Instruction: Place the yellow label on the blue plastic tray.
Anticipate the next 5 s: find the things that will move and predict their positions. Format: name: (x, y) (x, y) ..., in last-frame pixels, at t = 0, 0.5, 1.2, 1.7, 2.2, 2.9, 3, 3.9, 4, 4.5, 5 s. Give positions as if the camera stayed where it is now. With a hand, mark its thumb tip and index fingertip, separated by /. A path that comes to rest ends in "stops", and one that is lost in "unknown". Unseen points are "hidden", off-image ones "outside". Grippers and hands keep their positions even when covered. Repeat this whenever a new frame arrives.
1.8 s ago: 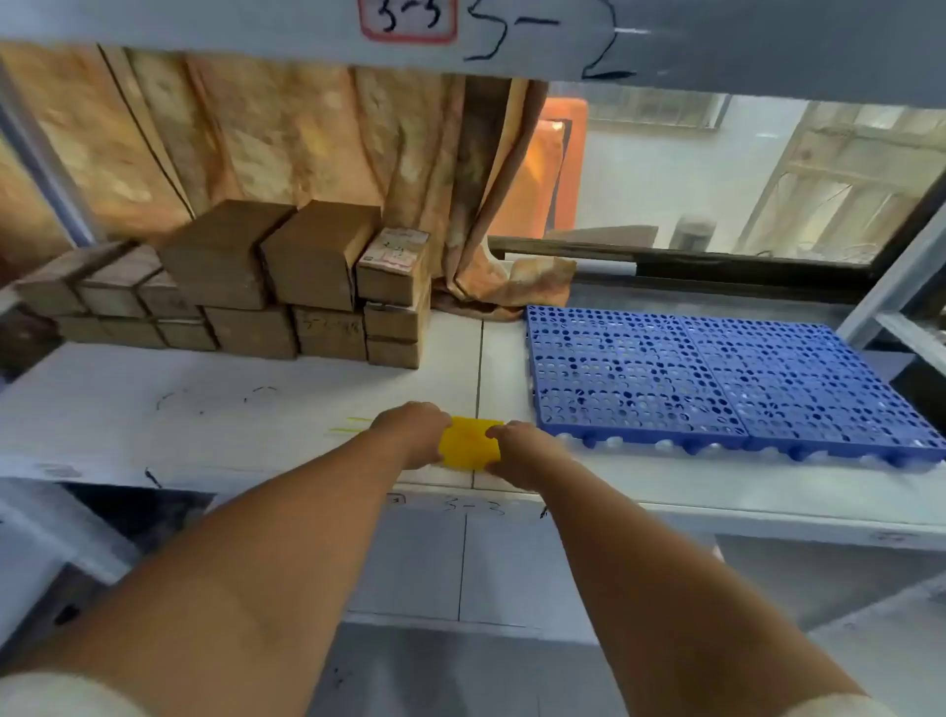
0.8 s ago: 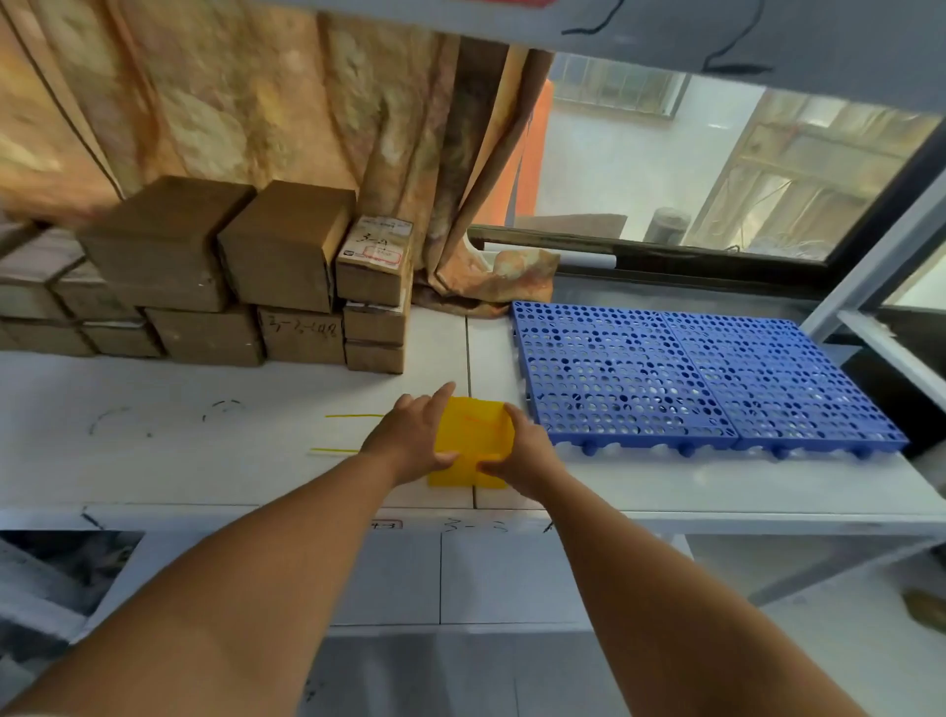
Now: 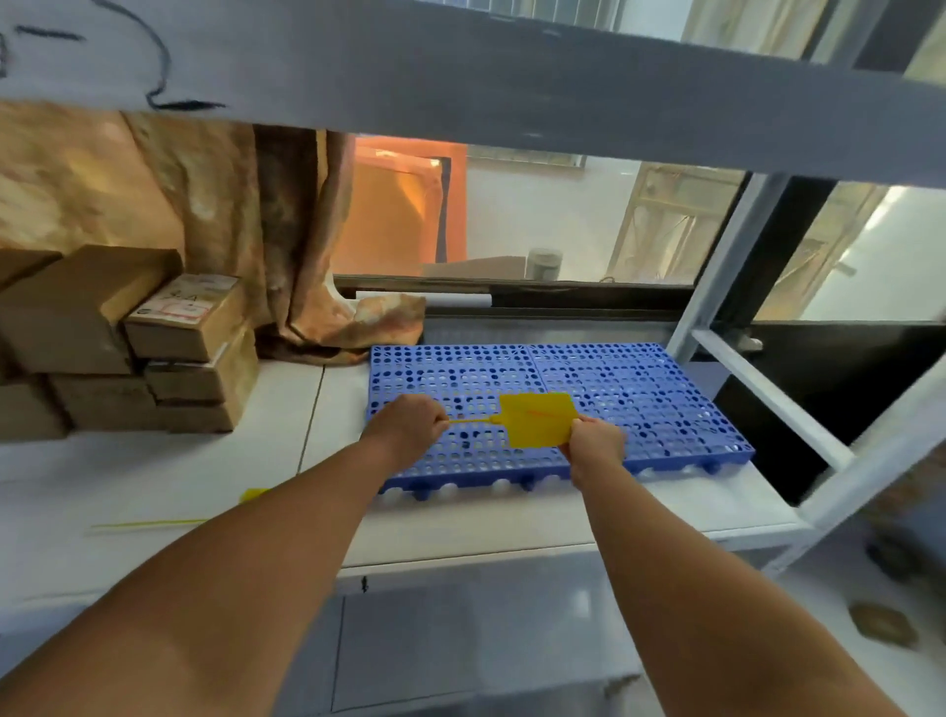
yellow plastic tag label: (537, 420) (680, 433) (709, 442) (708, 439) (717, 437) stops
yellow plastic tag label: (253, 495) (253, 495) (253, 495) (253, 495) (253, 495) (253, 495) (253, 495) (301, 444) (326, 436) (513, 426) (544, 439)
left hand: (440, 414)/(425, 438) (583, 424)/(580, 443) (617, 428)/(614, 431) (616, 430)/(616, 428) (595, 415)/(596, 399) (255, 456)/(290, 443) (211, 476)/(249, 461) (210, 451)/(211, 459) (244, 442)/(243, 449) (396, 424)/(406, 426) (431, 440)/(433, 442)
right hand: (570, 433)/(563, 424) (722, 445)/(716, 422) (761, 451)/(746, 448) (742, 460)/(741, 444) (677, 423)/(663, 380) (353, 452)/(333, 452) (320, 468)/(308, 469) (344, 455)/(334, 469) (375, 441)/(359, 457) (546, 431)/(547, 440) (567, 448)/(581, 458)

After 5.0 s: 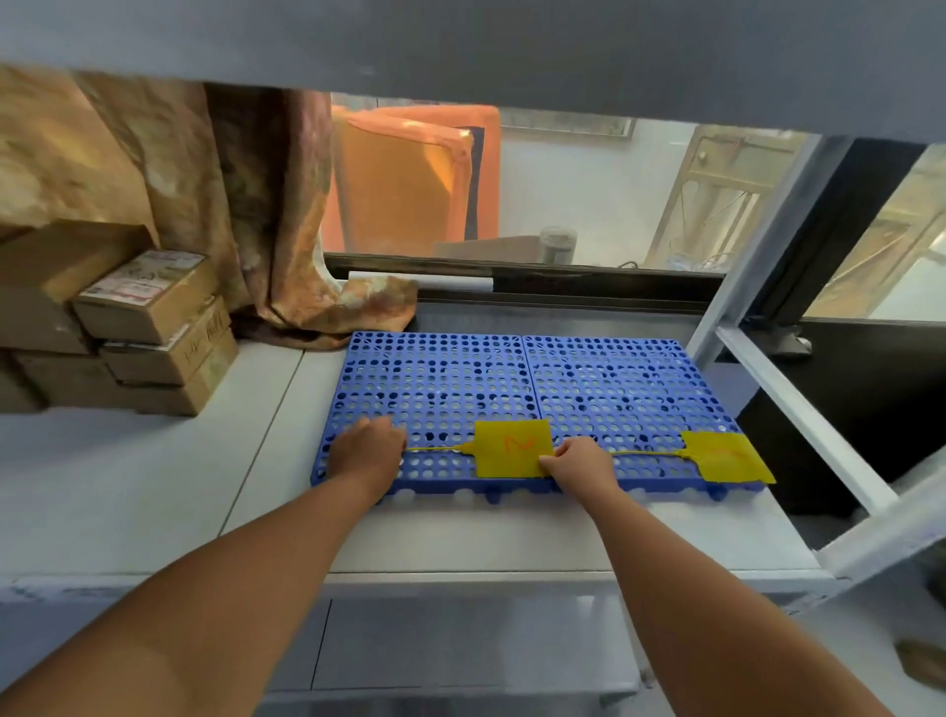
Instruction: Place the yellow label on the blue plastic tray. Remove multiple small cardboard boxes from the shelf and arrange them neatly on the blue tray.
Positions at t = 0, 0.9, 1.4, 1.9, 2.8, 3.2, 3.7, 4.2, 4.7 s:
small cardboard box with white and pink label: (148, 294) (148, 294) (148, 294) (148, 294) (143, 288) (149, 288) (152, 277) (320, 317) (371, 344)
left hand: (389, 440)/(394, 442) (385, 443)/(384, 417) (176, 373)/(187, 356) (64, 353)/(80, 312) (122, 326)/(91, 275) (128, 337)/(79, 292) (126, 323)/(101, 270) (305, 324)/(309, 313) (360, 348)/(360, 344)
right hand: (543, 458)/(556, 471) (510, 433)/(516, 404) (256, 384)/(260, 367) (83, 348)/(101, 310) (147, 286)/(146, 300) (148, 285)/(160, 311) (157, 280)/(178, 307) (329, 326)/(321, 323) (381, 351)/(392, 336)

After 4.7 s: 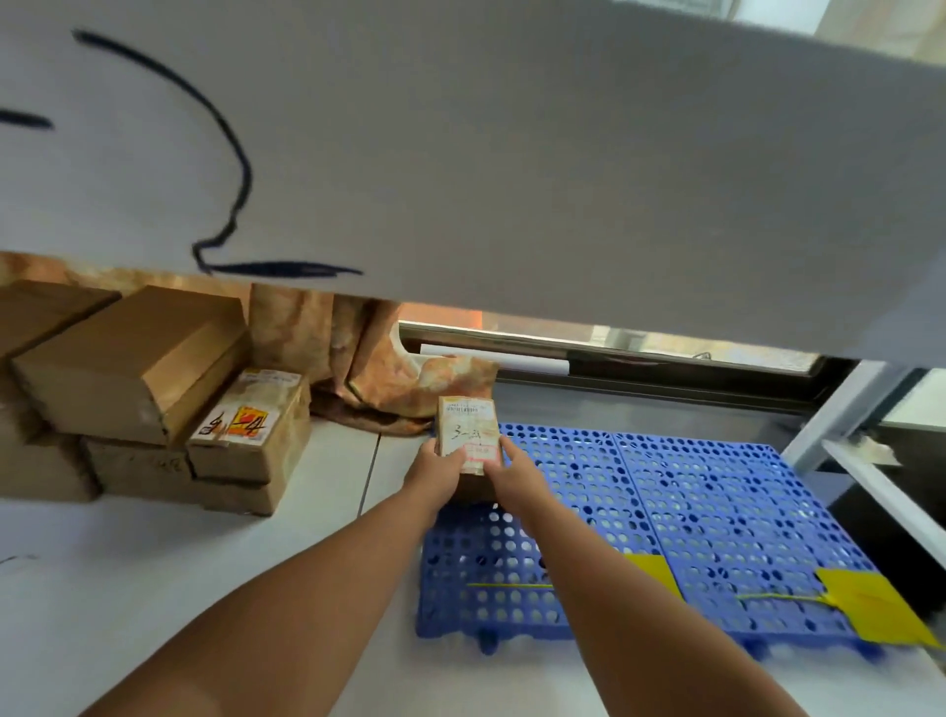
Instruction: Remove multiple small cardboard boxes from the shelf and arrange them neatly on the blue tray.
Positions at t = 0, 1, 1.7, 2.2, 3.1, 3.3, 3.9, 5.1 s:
small cardboard box with orange sticker: (248, 423) (248, 423) (290, 438) (384, 395) (539, 430) (526, 446) stops
small cardboard box marked 3-2: (244, 491) (244, 491) (244, 491) (244, 491) (244, 491) (244, 491) (244, 491) (222, 455)
left hand: (461, 448)/(454, 439) (292, 415)/(284, 391) (244, 447)/(232, 459) (353, 418)/(348, 403) (458, 469)/(465, 448) (459, 475)/(469, 451) (418, 446)/(401, 416) (213, 499)/(209, 483)
right hand: (490, 456)/(494, 435) (297, 419)/(310, 406) (281, 454)/(277, 475) (401, 415)/(403, 420) (576, 444)/(564, 454) (561, 455)/(554, 465) (511, 429)/(522, 399) (207, 487)/(224, 480)

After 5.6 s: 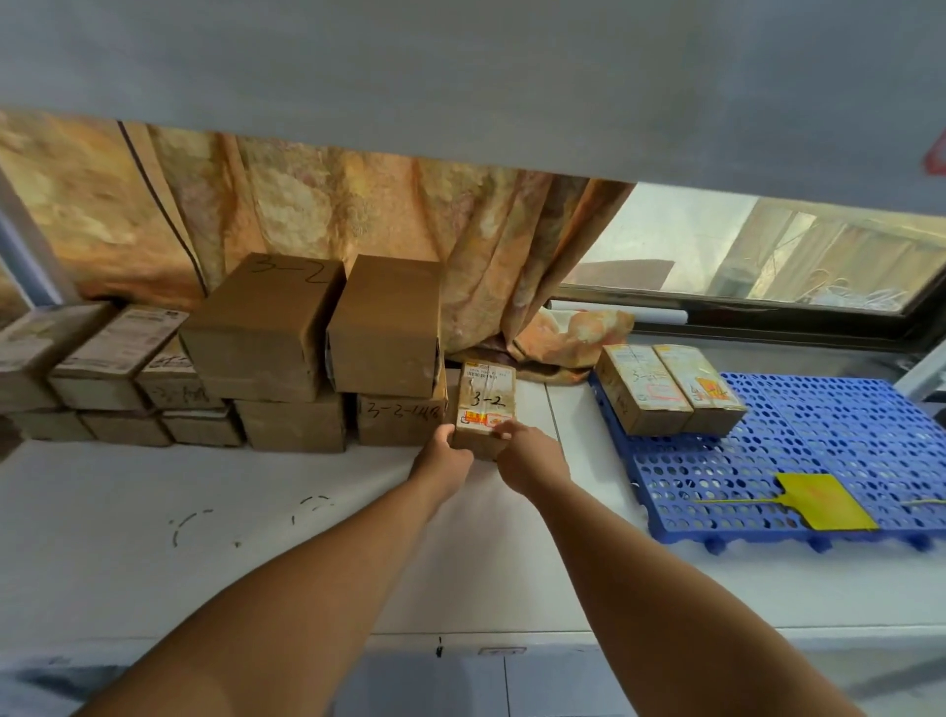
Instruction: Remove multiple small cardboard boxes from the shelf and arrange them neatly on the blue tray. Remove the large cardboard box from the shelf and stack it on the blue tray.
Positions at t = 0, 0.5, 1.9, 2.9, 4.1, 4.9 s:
small cardboard box marked 3-2: (483, 407) (534, 397) (746, 390) (756, 396) stops
large plain cardboard box: (386, 325) (386, 325) (386, 325) (386, 325) (444, 319) (718, 326)
left hand: (466, 451)/(459, 426) (516, 412)/(511, 416) (694, 412)/(685, 410) (531, 339)/(528, 336) (393, 301)/(389, 305) (766, 348)/(741, 329)
right hand: (506, 447)/(498, 421) (542, 412)/(558, 403) (783, 389)/(765, 397) (570, 360)/(550, 342) (472, 333)/(466, 339) (830, 359)/(824, 366)

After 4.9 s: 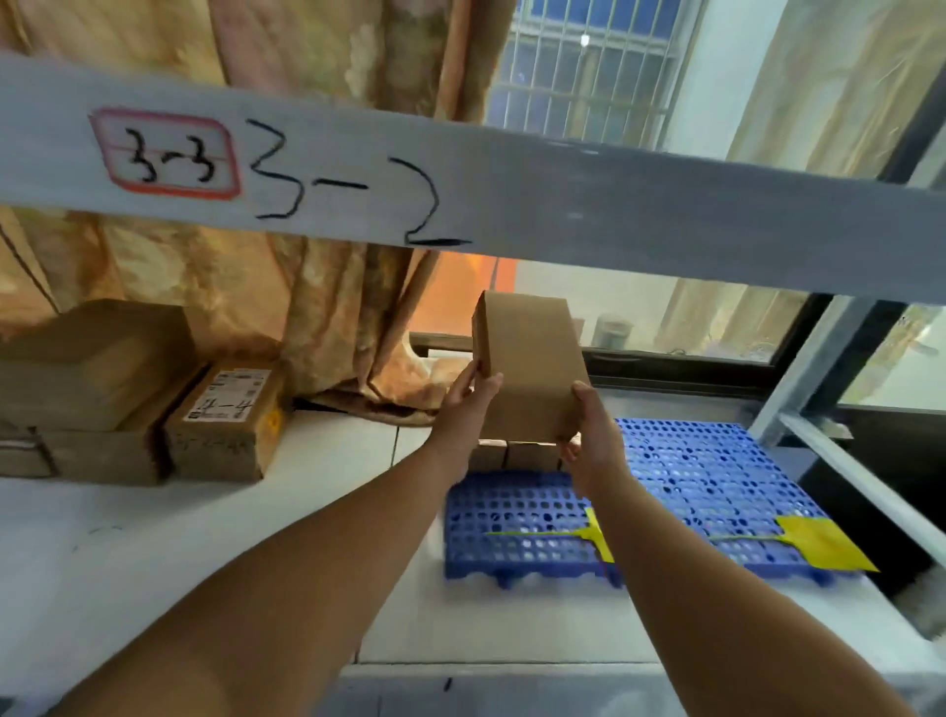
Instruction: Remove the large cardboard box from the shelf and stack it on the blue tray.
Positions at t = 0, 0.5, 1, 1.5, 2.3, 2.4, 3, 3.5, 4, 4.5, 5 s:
large plain cardboard box: (529, 365) (642, 384) (742, 409) (757, 433) stops
cardboard box with white 4-4 label: (229, 418) (229, 418) (229, 418) (229, 418) (229, 418) (229, 418) (229, 418) (229, 418) (230, 408) (245, 447) (340, 399)
left hand: (502, 375)/(494, 360) (639, 394)/(620, 378) (734, 411)/(710, 407) (774, 428)/(742, 423) (757, 420)/(728, 403) (734, 420)/(716, 404) (355, 467)/(352, 466) (209, 465)/(203, 444) (195, 425)/(175, 409) (184, 418)/(220, 452) (305, 408)/(325, 423)
right hand: (570, 386)/(564, 392) (702, 399)/(697, 405) (819, 424)/(800, 424) (835, 433)/(820, 443) (796, 413)/(793, 395) (762, 406)/(752, 394) (399, 461)/(387, 444) (274, 438)/(269, 420) (209, 426)/(227, 406) (265, 432)/(265, 445) (358, 404)/(356, 410)

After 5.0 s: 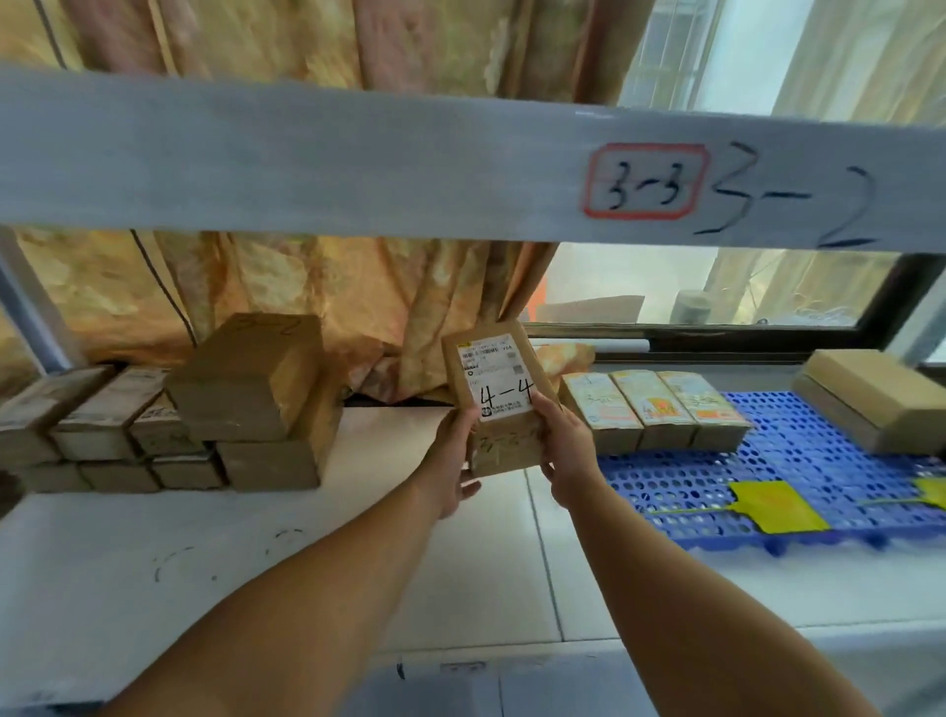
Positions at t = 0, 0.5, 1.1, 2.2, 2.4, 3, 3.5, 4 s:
cardboard box with white 4-4 label: (498, 395) (684, 392) (810, 403) (818, 403) (820, 404) (833, 400) (844, 401) (844, 401)
left hand: (479, 406)/(487, 419) (705, 411)/(685, 414) (833, 401)/(800, 416) (835, 399)/(806, 412) (829, 403)/(809, 411) (829, 397)/(805, 407) (835, 395)/(790, 397) (694, 457)/(665, 448)
right hand: (531, 398)/(524, 404) (765, 410)/(748, 417) (899, 410)/(877, 428) (927, 411)/(905, 393) (925, 415)/(905, 396) (932, 418)/(906, 399) (923, 414)/(898, 384) (758, 452)/(725, 427)

